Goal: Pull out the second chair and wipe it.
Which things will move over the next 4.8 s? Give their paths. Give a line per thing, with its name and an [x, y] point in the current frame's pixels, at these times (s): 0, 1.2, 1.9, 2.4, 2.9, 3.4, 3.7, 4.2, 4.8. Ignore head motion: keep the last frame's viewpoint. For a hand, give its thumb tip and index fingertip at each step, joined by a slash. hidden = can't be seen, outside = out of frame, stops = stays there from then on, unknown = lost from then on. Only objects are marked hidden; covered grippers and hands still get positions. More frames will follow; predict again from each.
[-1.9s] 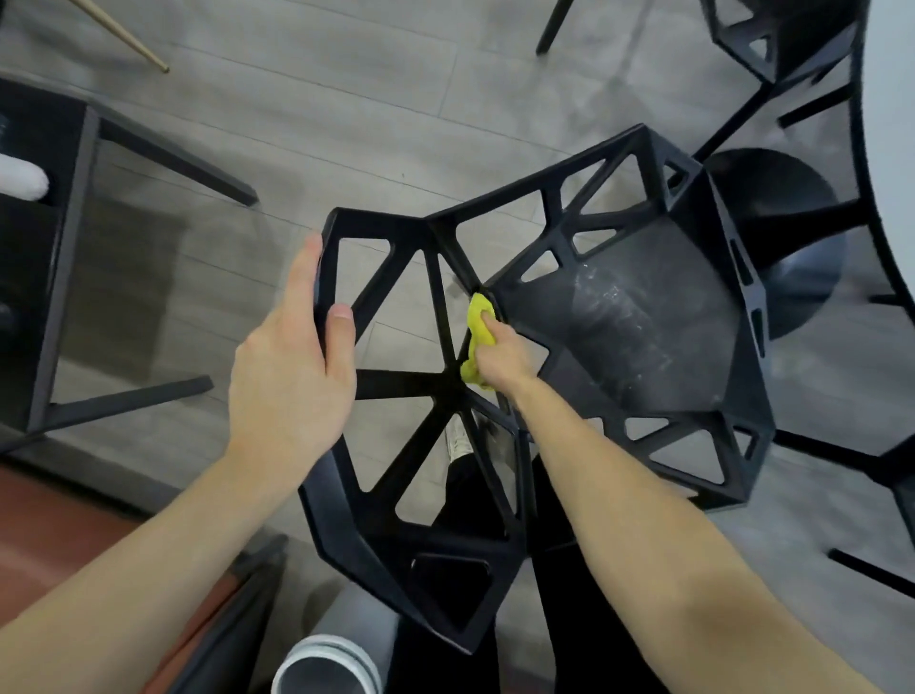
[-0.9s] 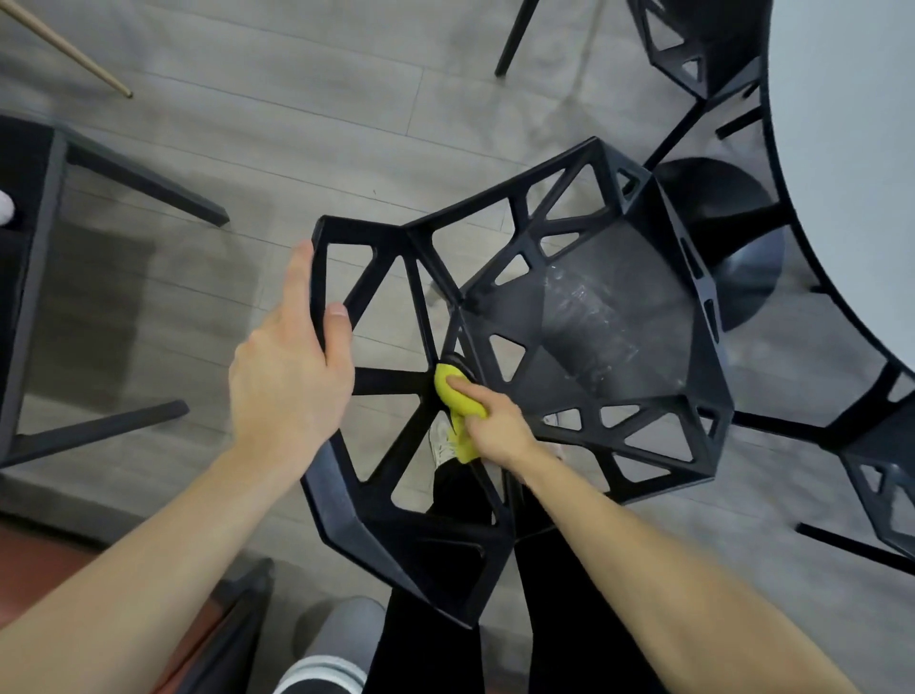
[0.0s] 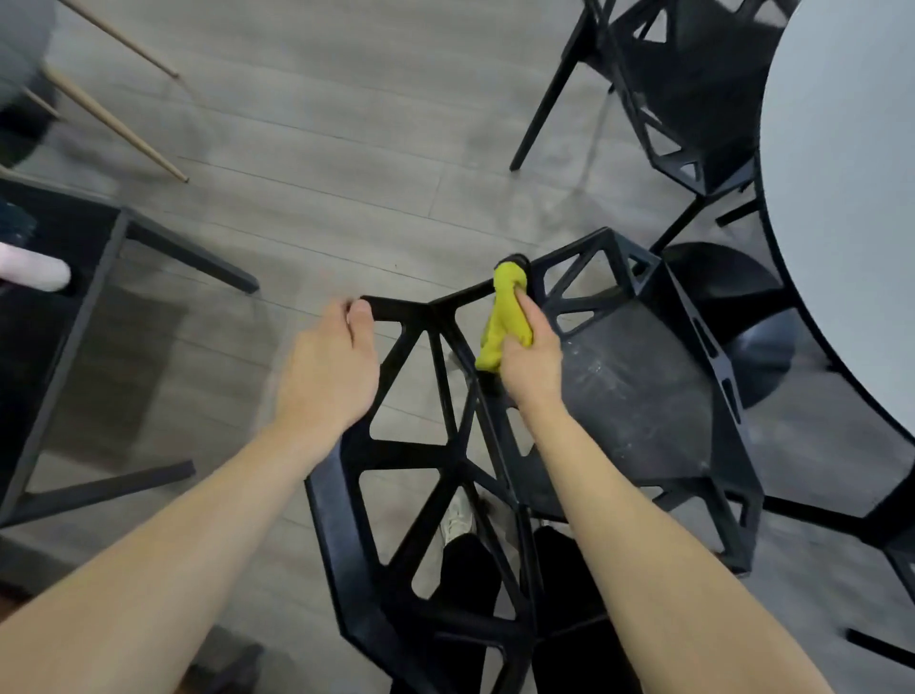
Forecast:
yellow cleaning cloth: [505, 312] [459, 344] [504, 329] [532, 267] [501, 270] [463, 302] [452, 273] [397, 256] [398, 261]
left hand: [361, 299]/[368, 308] [348, 305]/[369, 330] [357, 293]/[376, 332] [352, 304]/[359, 349] [353, 303]/[356, 340] [357, 305]/[343, 334] [326, 254]/[298, 292] [359, 290]/[312, 272] [340, 314]/[321, 288]
right hand: [513, 344]/[512, 291] [475, 380]/[457, 337] [517, 353]/[507, 307] [546, 291]/[537, 267] [511, 288]/[503, 265] [472, 312]/[462, 278] [459, 284]/[460, 253] [405, 280]/[408, 253] [416, 276]/[415, 248]

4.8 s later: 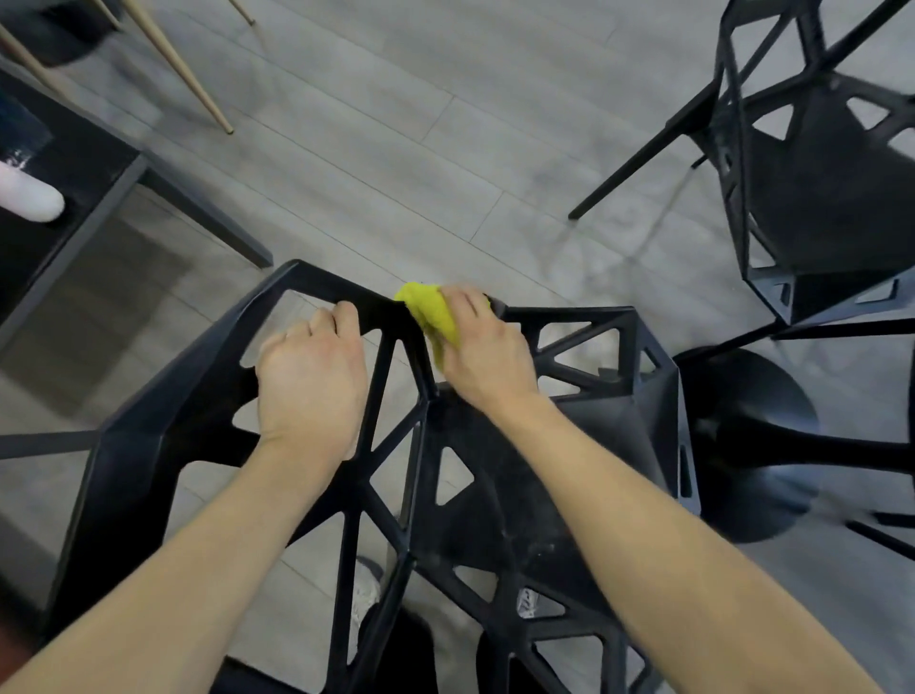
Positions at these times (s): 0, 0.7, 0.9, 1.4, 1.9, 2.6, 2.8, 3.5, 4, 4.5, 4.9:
yellow cleaning cloth: [427, 309] [605, 317] [591, 314] [546, 354] [632, 364] [666, 337] [606, 356] [695, 347] [610, 352] [528, 374] [503, 402]
left hand: [343, 361]/[329, 326] [466, 308]/[447, 316] [467, 302]/[457, 314] [460, 299]/[450, 312] [459, 299]/[447, 312] [468, 303]/[449, 317] [473, 304]/[451, 319] [481, 307]/[459, 324] stops
right hand: [443, 332]/[451, 299] [610, 318]/[625, 283] [572, 332]/[608, 304] [532, 384]/[534, 353] [621, 407]/[622, 366] [654, 364]/[670, 347] [579, 389]/[598, 360] [672, 378]/[703, 353] [606, 376]/[628, 347] [533, 396]/[553, 367] [515, 425]/[530, 392]

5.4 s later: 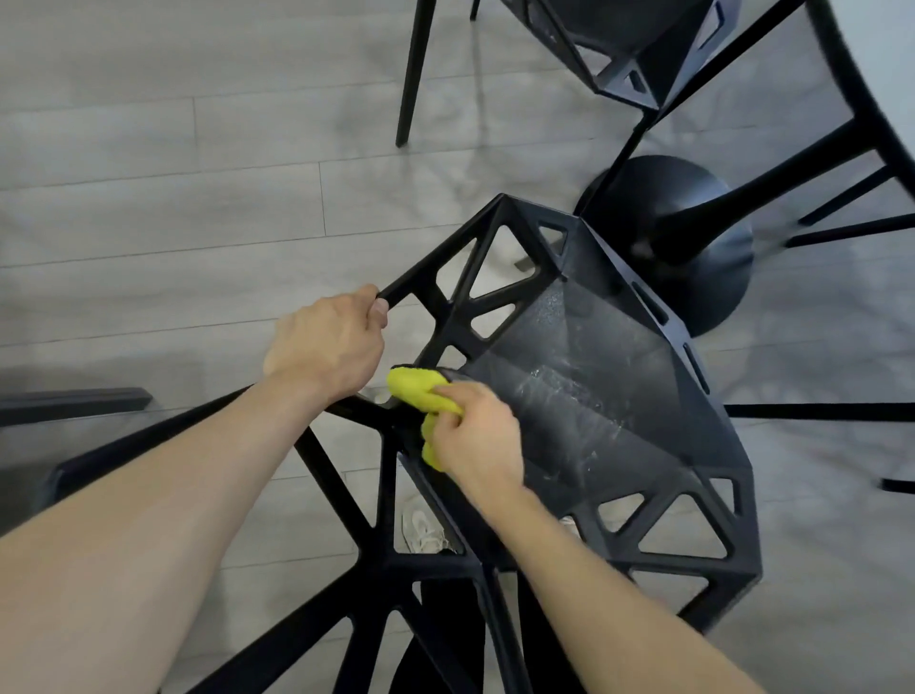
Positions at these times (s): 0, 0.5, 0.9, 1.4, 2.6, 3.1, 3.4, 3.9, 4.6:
yellow cleaning cloth: [425, 398] [431, 440] [430, 430] [483, 386] [451, 460] [458, 487] [454, 483] [445, 459] [666, 583]
left hand: [372, 298]/[371, 326] [383, 300]/[377, 327] [350, 300]/[363, 330] [354, 300]/[364, 327] [359, 359]/[334, 320] [359, 578]/[351, 589] [364, 572]/[356, 600] [358, 570]/[354, 599] [582, 656]/[550, 689]
right hand: [454, 416]/[439, 385] [453, 485]/[420, 442] [425, 491]/[399, 427] [499, 434]/[471, 400] [466, 513]/[437, 467] [475, 538]/[453, 495] [478, 530]/[456, 495] [471, 507]/[444, 470] [681, 579]/[648, 524]

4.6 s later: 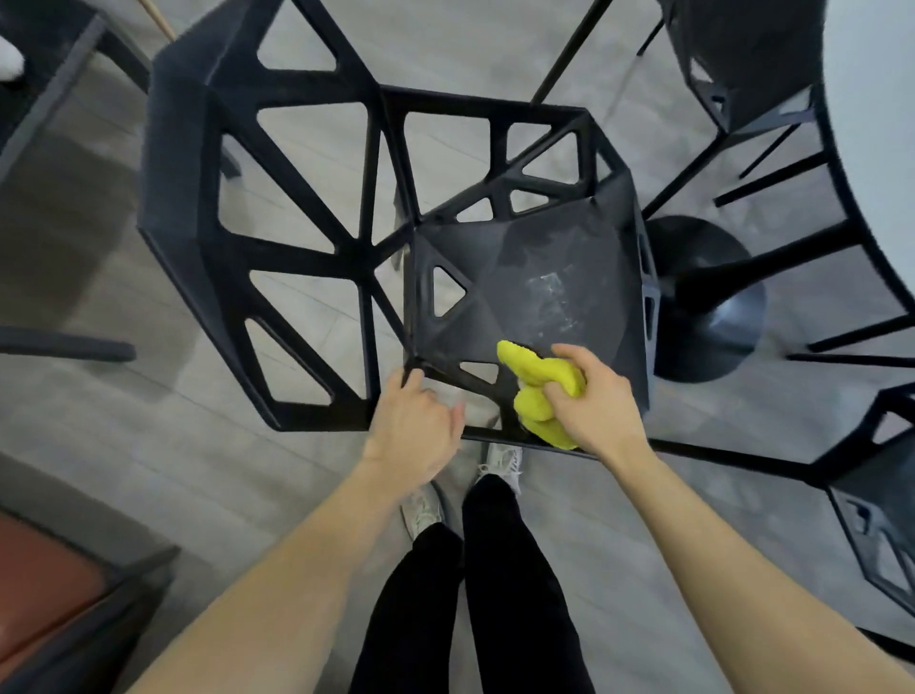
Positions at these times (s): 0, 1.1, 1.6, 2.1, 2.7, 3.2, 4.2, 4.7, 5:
yellow cleaning cloth: [540, 389] [377, 385] [405, 403] [481, 421] [518, 443] [484, 362] [321, 299] [266, 312] [265, 296]
left hand: [454, 401]/[416, 429] [263, 328]/[269, 356] [266, 337]/[282, 363] [267, 334]/[283, 379] [384, 407]/[395, 410] [312, 369]/[345, 362] [315, 372]/[342, 375] stops
right hand: [553, 384]/[552, 347] [362, 402]/[397, 375] [409, 430]/[419, 376] [495, 463]/[485, 401] [552, 464]/[509, 415] [475, 363]/[471, 332] [345, 302]/[303, 295] [288, 323]/[253, 300] [282, 310]/[257, 285]

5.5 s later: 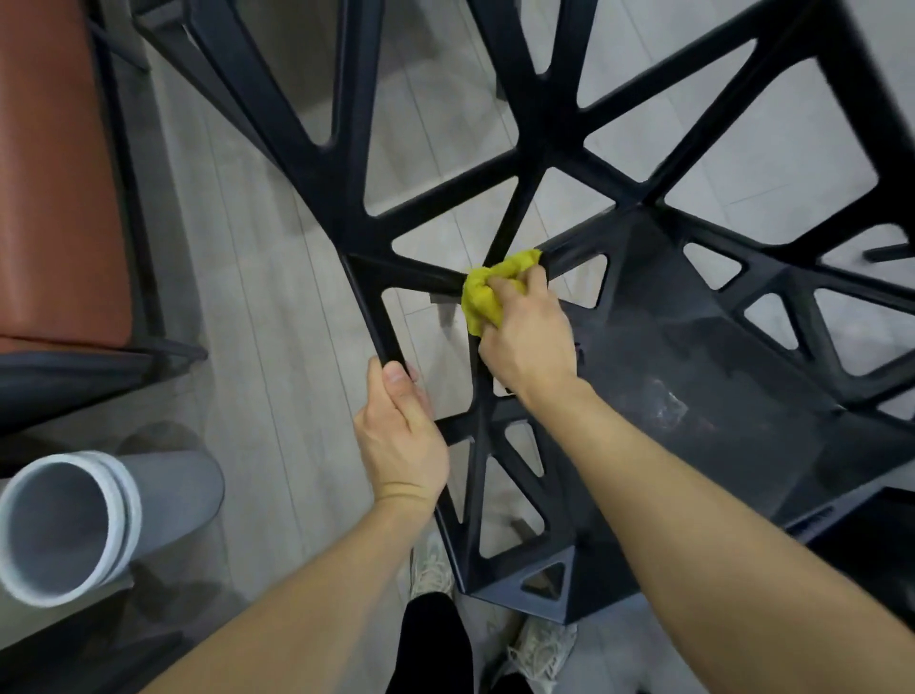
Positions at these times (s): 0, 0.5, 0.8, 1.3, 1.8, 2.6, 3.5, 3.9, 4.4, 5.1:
yellow cleaning cloth: [495, 286] [509, 286] [451, 292] [461, 317] [487, 301] [506, 430] [501, 483] [503, 532] [491, 428] [489, 564]
right hand: [492, 326]/[489, 290] [505, 325]/[520, 271] [463, 313]/[450, 262] [473, 333]/[457, 292] [496, 323]/[471, 274] [508, 451]/[501, 435] [496, 496]/[486, 452] [512, 546]/[484, 493] [494, 461]/[486, 412] [467, 588]/[492, 523]

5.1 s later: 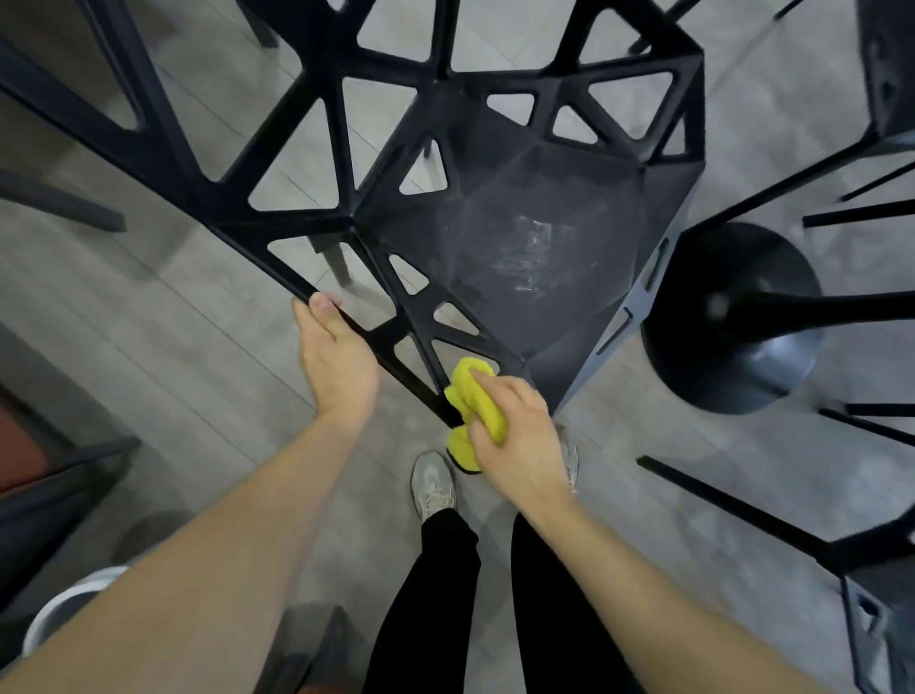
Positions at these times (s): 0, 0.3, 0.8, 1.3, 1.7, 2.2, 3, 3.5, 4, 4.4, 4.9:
yellow cleaning cloth: [473, 405] [541, 354] [530, 301] [602, 335] [639, 261] [609, 130] [580, 141] [588, 211] [640, 200] [636, 199] [526, 237]
left hand: [312, 291]/[345, 306] [306, 297]/[341, 305] [304, 304]/[317, 314] [579, 338]/[584, 308] [615, 231]/[626, 227] [627, 80]/[640, 58] [589, 169]/[592, 138] [535, 218]/[563, 197] [478, 210]/[478, 204] [412, 336]/[386, 348] [317, 270]/[274, 265]
right hand: [467, 428]/[460, 379] [561, 379]/[536, 339] [543, 318]/[530, 283] [625, 308]/[596, 298] [645, 295]/[660, 233] [590, 190]/[639, 109] [615, 59]/[562, 146] [648, 180]/[655, 190] [591, 213]/[642, 182] [587, 229]/[617, 190] [481, 274]/[513, 220]

